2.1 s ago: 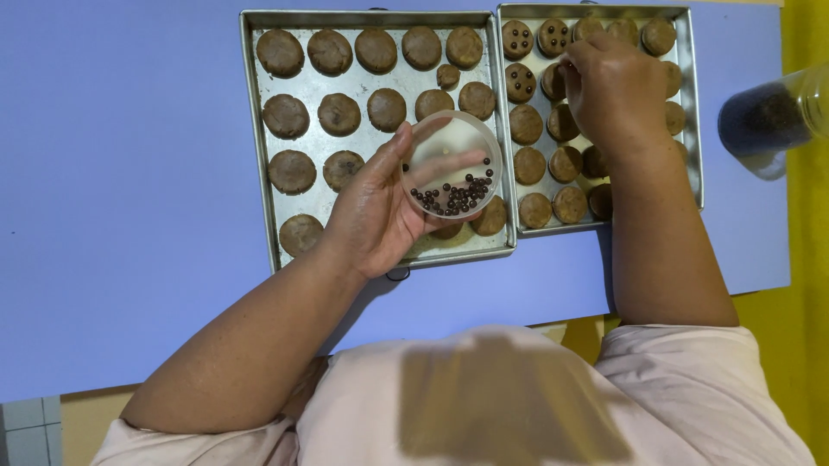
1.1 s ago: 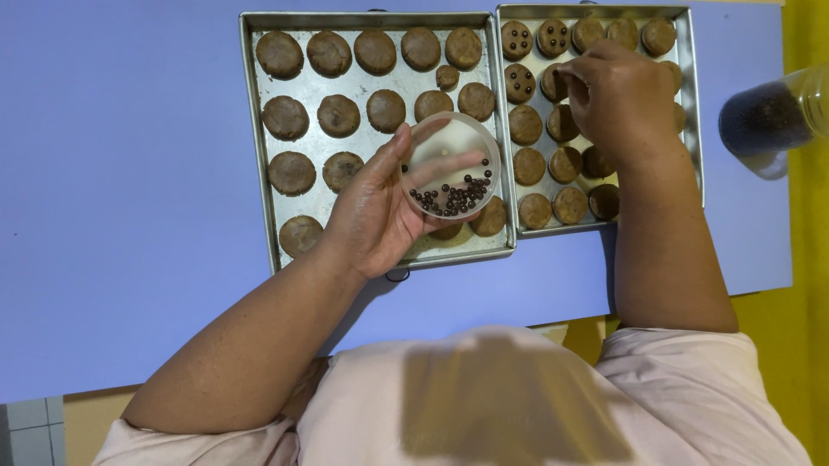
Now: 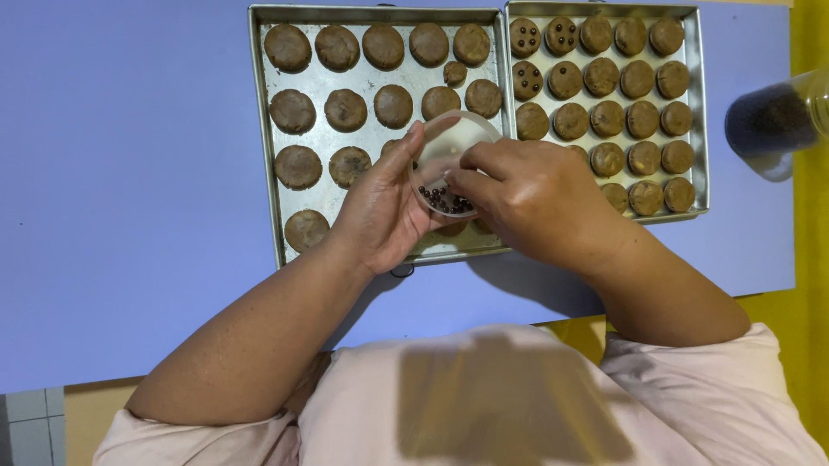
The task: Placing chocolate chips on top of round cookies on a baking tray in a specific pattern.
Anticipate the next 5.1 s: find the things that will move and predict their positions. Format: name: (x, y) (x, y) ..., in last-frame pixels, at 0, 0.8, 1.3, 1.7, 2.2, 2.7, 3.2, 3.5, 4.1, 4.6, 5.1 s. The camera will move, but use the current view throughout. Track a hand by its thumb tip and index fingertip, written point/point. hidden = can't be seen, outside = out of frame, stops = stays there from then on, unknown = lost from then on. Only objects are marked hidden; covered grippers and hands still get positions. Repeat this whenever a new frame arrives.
round chocolate chip: hidden hidden hidden hidden hidden hidden hidden (494, 163) (585, 83) (587, 90) (589, 98)
right hand: (475, 182)/(460, 181) (597, 60)/(601, 60) (585, 70)/(587, 64) (595, 76)/(590, 64) (566, 97)/(559, 85) (474, 183)/(474, 186) (470, 177)/(478, 174) (506, 160)/(505, 155) (589, 89)/(590, 74) (581, 80)/(585, 72) (591, 83)/(587, 75)

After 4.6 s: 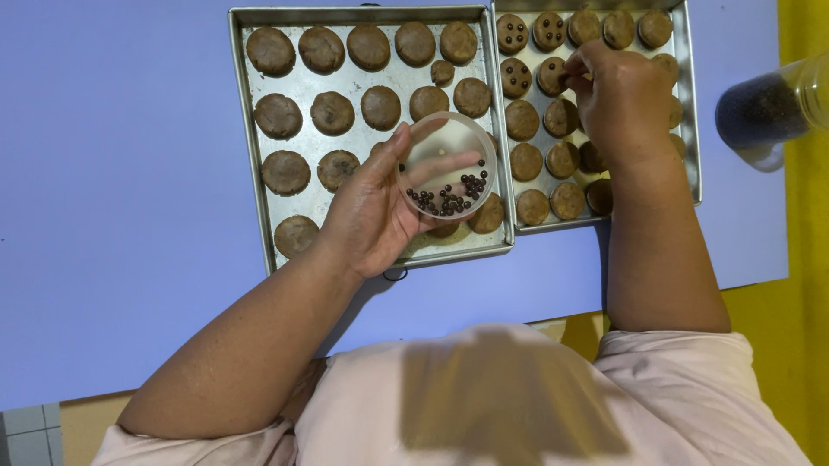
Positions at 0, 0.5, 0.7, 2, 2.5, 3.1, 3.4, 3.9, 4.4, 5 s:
right hand: (570, 75)/(574, 68) (580, 79)/(575, 71) (601, 80)/(597, 72) (586, 80)/(588, 75) (571, 81)/(575, 76) (572, 81)/(573, 76) (571, 80)/(574, 73) (580, 72)/(583, 67) (470, 170)/(477, 169) (487, 159)/(490, 153)

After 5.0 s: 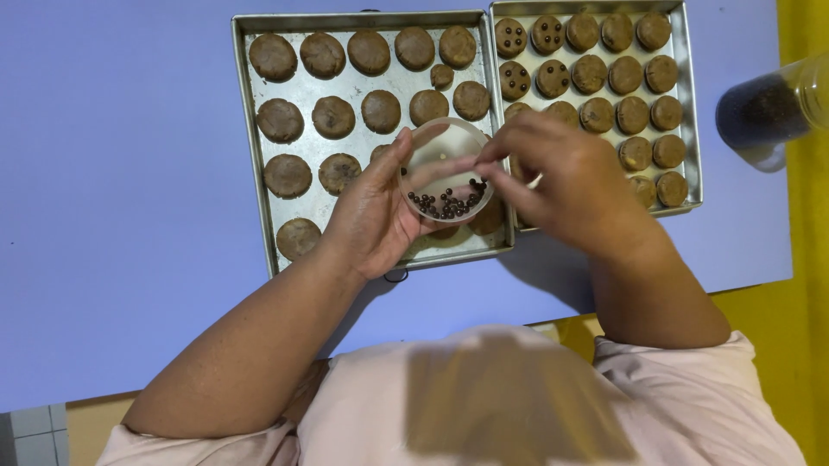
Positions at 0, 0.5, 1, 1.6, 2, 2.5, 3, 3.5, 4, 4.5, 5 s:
small clear plastic bowl of chocolate chips: (448, 170) (449, 168) (450, 168) (447, 167) (447, 167) (444, 165) (450, 178) (463, 197) (467, 201) (462, 198) (463, 194)
left hand: (405, 133)/(448, 126) (405, 131)/(449, 124) (405, 130)/(448, 124) (404, 132)/(446, 122) (404, 132)/(447, 123) (401, 129)/(445, 121) (412, 140)/(452, 135) (430, 148)/(478, 168) (438, 161)/(473, 165) (432, 156)/(470, 163) (431, 152)/(469, 153)
right hand: (487, 159)/(490, 153) (565, 77)/(571, 81) (560, 82)/(562, 79) (573, 82)/(566, 74) (575, 92)/(566, 78) (632, 37)/(619, 20) (459, 208)/(432, 202) (450, 224)/(445, 213) (454, 230)/(451, 226) (457, 212)/(460, 214) (455, 204)/(450, 209)

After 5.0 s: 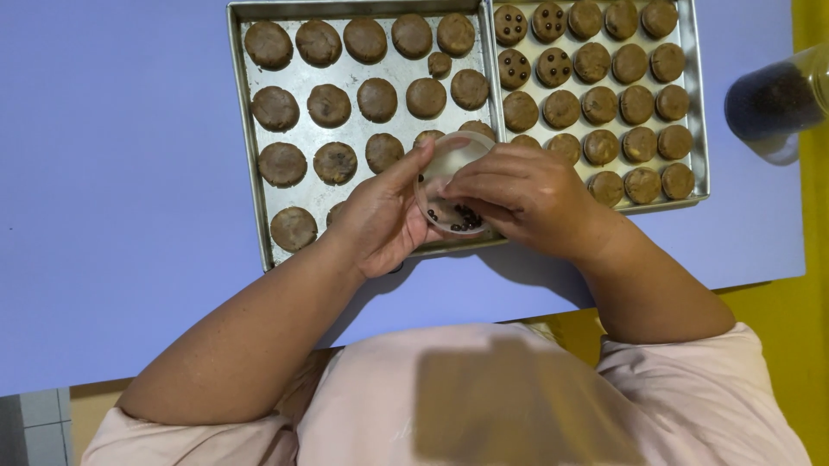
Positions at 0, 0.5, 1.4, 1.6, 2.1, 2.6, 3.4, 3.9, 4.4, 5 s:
small clear plastic bowl of chocolate chips: (462, 183) (459, 171) (450, 161) stops
left hand: (429, 138)/(469, 141) (421, 129)/(467, 128) (411, 120)/(459, 121) (411, 121)/(458, 119) (407, 119)/(457, 116) (414, 126)/(456, 125) stops
right hand: (453, 191)/(447, 195) (534, 110)/(532, 105) (540, 97)/(531, 70) (551, 92)/(534, 63) (533, 82)/(525, 68) (466, 176)/(466, 174) (534, 94)/(531, 89) (527, 96)/(526, 96) (546, 105)/(520, 101) (506, 134)/(493, 126)

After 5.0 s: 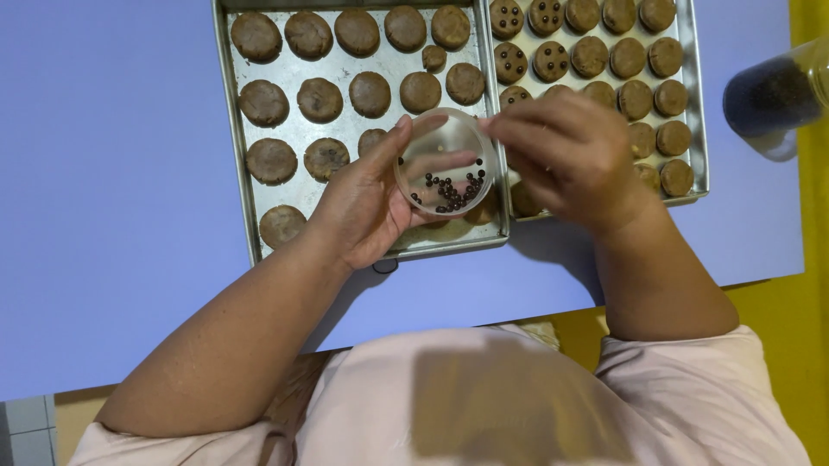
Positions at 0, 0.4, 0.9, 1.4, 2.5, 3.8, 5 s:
small clear plastic bowl of chocolate chips: (446, 162) (457, 181) (458, 183) (458, 181) (450, 167) stops
left hand: (407, 122)/(452, 118) (430, 140)/(466, 138) (429, 141)/(466, 139) (429, 137)/(458, 137) (414, 123)/(459, 124) stops
right hand: (504, 131)/(491, 123) (453, 202)/(430, 202) (448, 206)/(441, 195) (445, 192)/(450, 193) (546, 108)/(542, 90) (544, 107)/(537, 83) (542, 105)/(532, 81)

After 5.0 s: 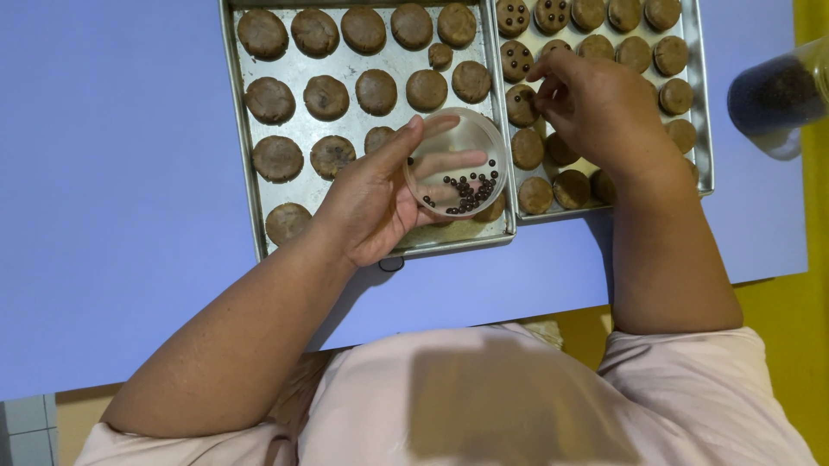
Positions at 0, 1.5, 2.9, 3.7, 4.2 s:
right hand: (547, 104)/(536, 80) (467, 176)/(467, 169) (534, 100)/(535, 100) (532, 102)/(539, 101) (550, 76)/(550, 79)

